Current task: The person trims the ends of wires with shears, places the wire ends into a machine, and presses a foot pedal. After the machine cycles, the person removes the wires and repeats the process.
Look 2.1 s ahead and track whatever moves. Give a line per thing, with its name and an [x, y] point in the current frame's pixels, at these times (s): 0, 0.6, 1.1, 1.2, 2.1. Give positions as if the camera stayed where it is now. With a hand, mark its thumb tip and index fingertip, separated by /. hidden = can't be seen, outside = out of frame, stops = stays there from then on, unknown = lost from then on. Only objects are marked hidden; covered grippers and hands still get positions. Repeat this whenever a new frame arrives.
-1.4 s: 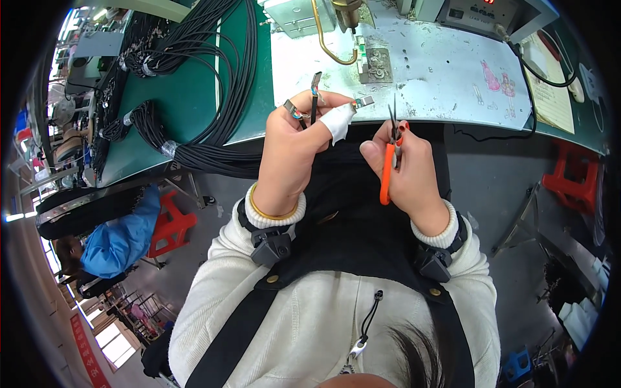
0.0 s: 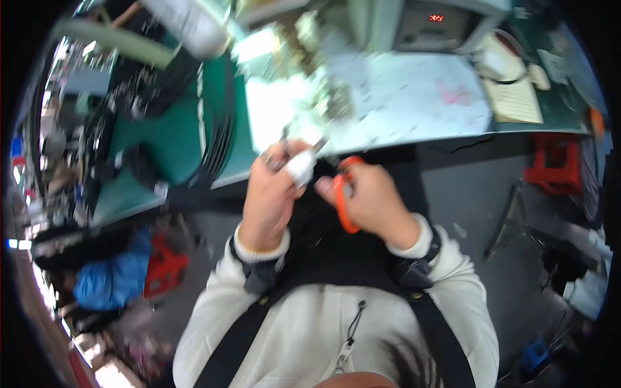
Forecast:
orange-handled shears: [343, 186] [333, 176] [336, 185] [349, 182] [349, 94]
bunch of black cables with metal connectors: [286, 153] [281, 155] [281, 159] [285, 147] [283, 104]
left hand: [304, 156]/[308, 145] [297, 160]/[301, 148] [301, 159]/[303, 151] [303, 151]/[304, 141] [303, 101]/[306, 99]
right hand: [321, 185]/[346, 186] [315, 184]/[339, 187] [317, 183]/[337, 186] [328, 173]/[342, 182] [328, 96]/[333, 100]

